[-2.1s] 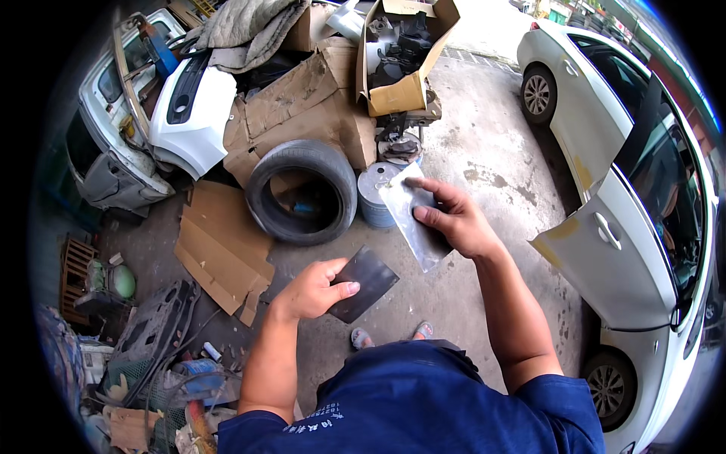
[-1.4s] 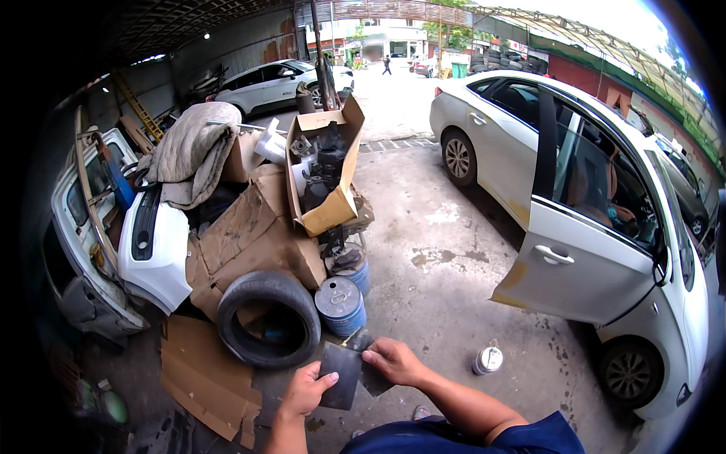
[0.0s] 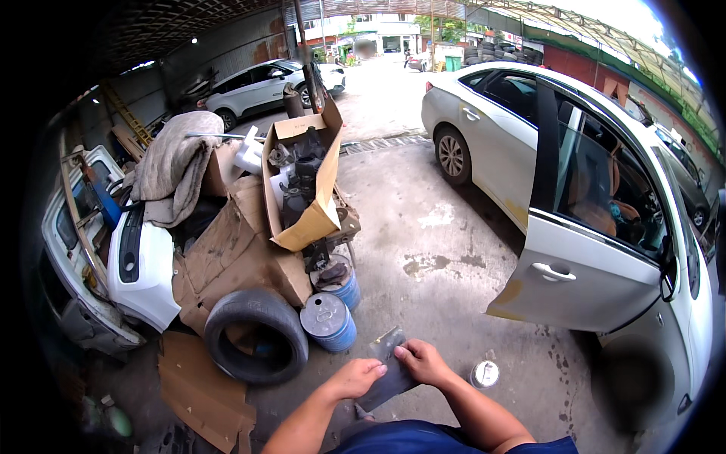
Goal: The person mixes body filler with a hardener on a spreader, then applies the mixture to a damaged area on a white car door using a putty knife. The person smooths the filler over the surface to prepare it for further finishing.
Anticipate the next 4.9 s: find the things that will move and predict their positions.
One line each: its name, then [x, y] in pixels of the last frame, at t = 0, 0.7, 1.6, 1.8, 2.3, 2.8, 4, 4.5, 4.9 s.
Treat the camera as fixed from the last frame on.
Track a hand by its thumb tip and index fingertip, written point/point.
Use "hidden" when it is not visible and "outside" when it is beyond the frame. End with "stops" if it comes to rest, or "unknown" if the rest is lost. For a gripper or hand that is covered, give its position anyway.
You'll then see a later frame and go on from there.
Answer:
dark rectangular metal spreader: [383, 387] [373, 338] [426, 310] [419, 295] [433, 306] [424, 304] [406, 296] [378, 293] [380, 312]
shiny rectangular metal spreader: [392, 351] [398, 313] [451, 291] [433, 302] [472, 279] hidden [439, 313] [439, 310] [427, 302]
left hand: [385, 368]/[379, 375] [374, 323]/[378, 322] [414, 285]/[442, 290] [404, 278]/[439, 286] [423, 287]/[447, 294] [425, 297]/[425, 291] [403, 290]/[407, 282] [377, 293]/[375, 288] [383, 311]/[381, 296]
right hand: [395, 350]/[401, 355] [400, 309]/[403, 318] [452, 295]/[474, 267] [433, 310]/[448, 275] [473, 279]/[495, 256] [440, 312]/[442, 291] [440, 297]/[435, 306] [436, 298]/[447, 303] [426, 302]/[432, 295]

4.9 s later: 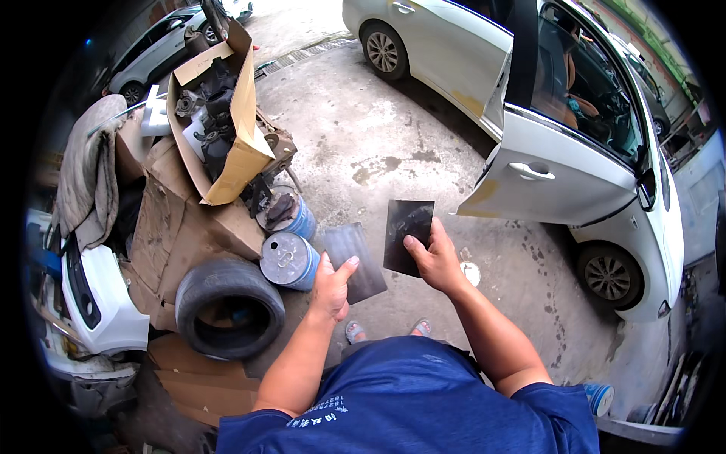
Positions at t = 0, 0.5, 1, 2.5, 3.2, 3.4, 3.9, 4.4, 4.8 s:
dark rectangular metal spreader: [353, 262] [379, 252] [385, 258] [370, 298] [330, 265] [331, 273] [333, 286] [359, 288] [359, 273]
shiny rectangular metal spreader: [408, 237] [401, 275] [403, 293] [392, 287] [388, 303] [391, 250] [386, 280] [406, 274] [422, 244]
left hand: [357, 261]/[348, 241] [379, 259]/[375, 241] [385, 265]/[377, 247] [373, 290]/[376, 277] [335, 264]/[326, 243] [334, 274]/[329, 253] [337, 254]/[339, 253] [374, 261]/[375, 266] [365, 237]/[367, 255]
right hand: [408, 238]/[412, 226] [393, 274]/[384, 260] [395, 280]/[393, 271] [395, 282]/[392, 272] [390, 296]/[395, 289] [389, 245]/[400, 243] [384, 277]/[395, 270] [402, 270]/[411, 265] [426, 237]/[429, 243]

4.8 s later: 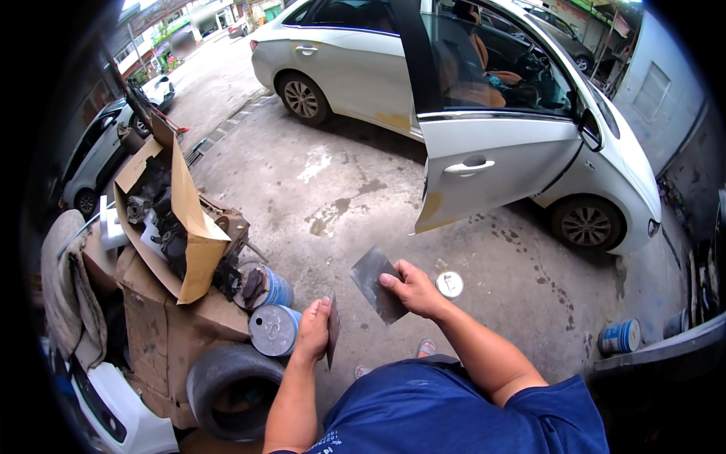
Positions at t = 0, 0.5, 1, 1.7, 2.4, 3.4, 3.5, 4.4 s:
dark rectangular metal spreader: [332, 330] [334, 297] [330, 291] [323, 292] [347, 287] [316, 283] [336, 290] [338, 316]
shiny rectangular metal spreader: [380, 285] [378, 283] [369, 303] [372, 298] hidden [398, 290] [395, 292] [385, 289]
left hand: [325, 297]/[335, 312] [330, 289]/[324, 278] [331, 287]/[323, 274] [322, 287]/[314, 274] [350, 292]/[343, 286] [312, 274]/[307, 258] [332, 284]/[332, 268] [334, 307]/[337, 288]
right hand: [380, 278]/[387, 280] [378, 290]/[383, 274] [370, 303]/[360, 279] [372, 306]/[355, 279] [377, 310]/[371, 296] [397, 282]/[391, 268] [397, 280]/[388, 268] [384, 283]/[378, 280]

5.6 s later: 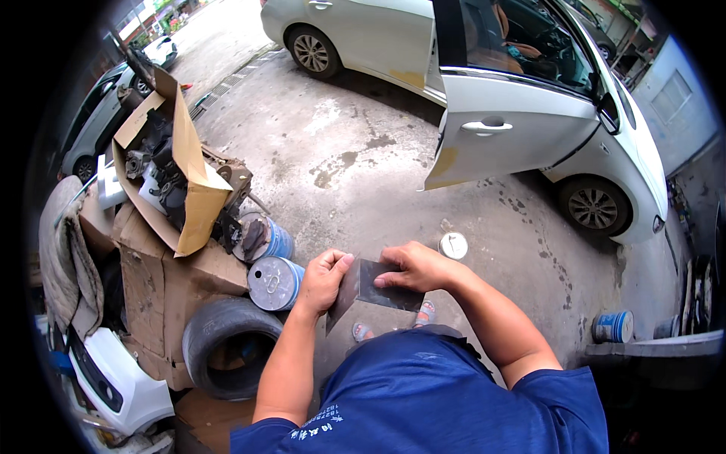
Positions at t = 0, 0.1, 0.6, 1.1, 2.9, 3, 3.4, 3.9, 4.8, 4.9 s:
dark rectangular metal spreader: [344, 295] [346, 300] [370, 322] [395, 306] [443, 227] [440, 225] [412, 219] [403, 227] stops
shiny rectangular metal spreader: [388, 286] [389, 283] [409, 267] [450, 300] [452, 254] [452, 252] [446, 211] [422, 208] [420, 207] [424, 215]
left hand: [350, 255]/[353, 260] [354, 264]/[357, 268] [388, 294]/[385, 302] [416, 276]/[411, 290] [444, 223]/[439, 218] [441, 221]/[436, 216] [411, 218]/[407, 210] [398, 224]/[398, 217] stops
right hand: [378, 284]/[387, 270] [383, 282]/[390, 270] [412, 260]/[420, 262] [453, 291]/[455, 286] [454, 252]/[453, 249] [455, 250]/[455, 247] [448, 215]/[448, 209] [422, 199]/[434, 183] [421, 200]/[432, 185] [425, 207]/[435, 195]

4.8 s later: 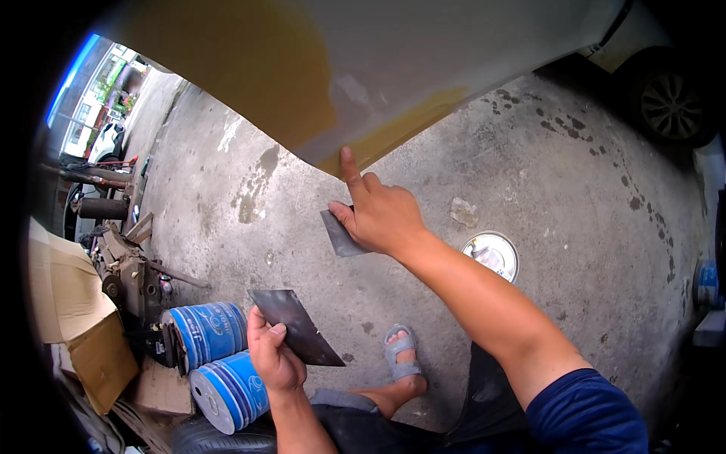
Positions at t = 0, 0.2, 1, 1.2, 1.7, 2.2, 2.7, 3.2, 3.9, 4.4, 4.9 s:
dark rectangular metal spreader: [297, 328] [297, 326] [351, 295] [374, 302] [380, 321] [329, 315] [344, 298] [332, 273] [371, 282] stops
shiny rectangular metal spreader: [344, 232] [371, 242] [388, 351] [408, 342] [412, 263] [421, 303] [399, 258] [374, 298] [397, 265] [403, 250] [391, 265]
left hand: [277, 328]/[275, 301] [280, 327]/[276, 299] [343, 292]/[337, 268] [363, 300]/[362, 276] [370, 311]/[374, 291] [315, 290]/[327, 269] [298, 282]/[347, 257] [320, 272]/[349, 259] [362, 269]/[361, 256] [367, 274]/[362, 257] [369, 275]/[362, 259]
right hand: [340, 211]/[354, 154] [364, 221]/[384, 176] [380, 329]/[393, 320] [392, 314]/[409, 309] [420, 263]/[424, 260] [425, 279]/[431, 289] [409, 256]/[421, 204] [394, 288]/[406, 237] [412, 291]/[414, 261] [408, 279]/[408, 243] [400, 291]/[390, 259]

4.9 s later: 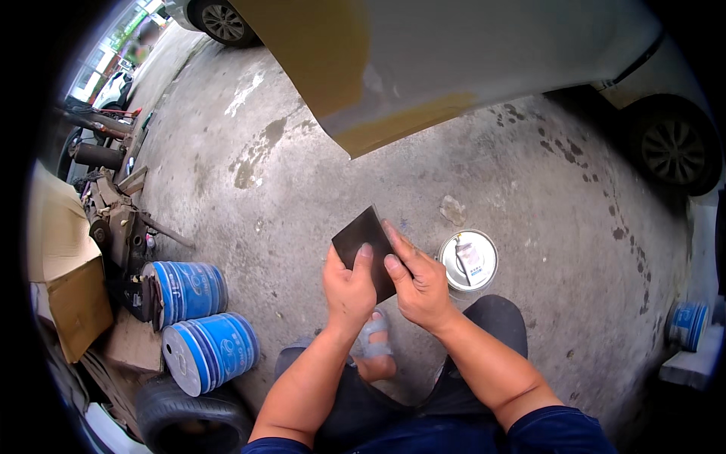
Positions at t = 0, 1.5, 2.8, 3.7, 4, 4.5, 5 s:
dark rectangular metal spreader: [365, 252] [386, 285] [358, 292] [386, 309] [369, 299] [369, 301] [370, 306]
shiny rectangular metal spreader: [387, 236] [403, 245] [434, 267] [427, 265] [407, 267] [395, 278] [395, 277]
white hardener tube: [470, 259] [470, 259] [470, 259] [470, 259] [470, 259] [467, 260] [522, 268]
left hand: [365, 243]/[360, 228] [386, 268]/[391, 257] [343, 253]/[349, 266] [395, 265]/[395, 273] [375, 255]/[380, 263] [369, 254]/[370, 262] [369, 260]/[364, 267]
right hand: [392, 261]/[388, 230] [405, 234]/[401, 234] [431, 261]/[446, 253] [427, 257]/[438, 251] [488, 243]/[483, 237] [482, 263]/[491, 248] [519, 260]/[523, 256]

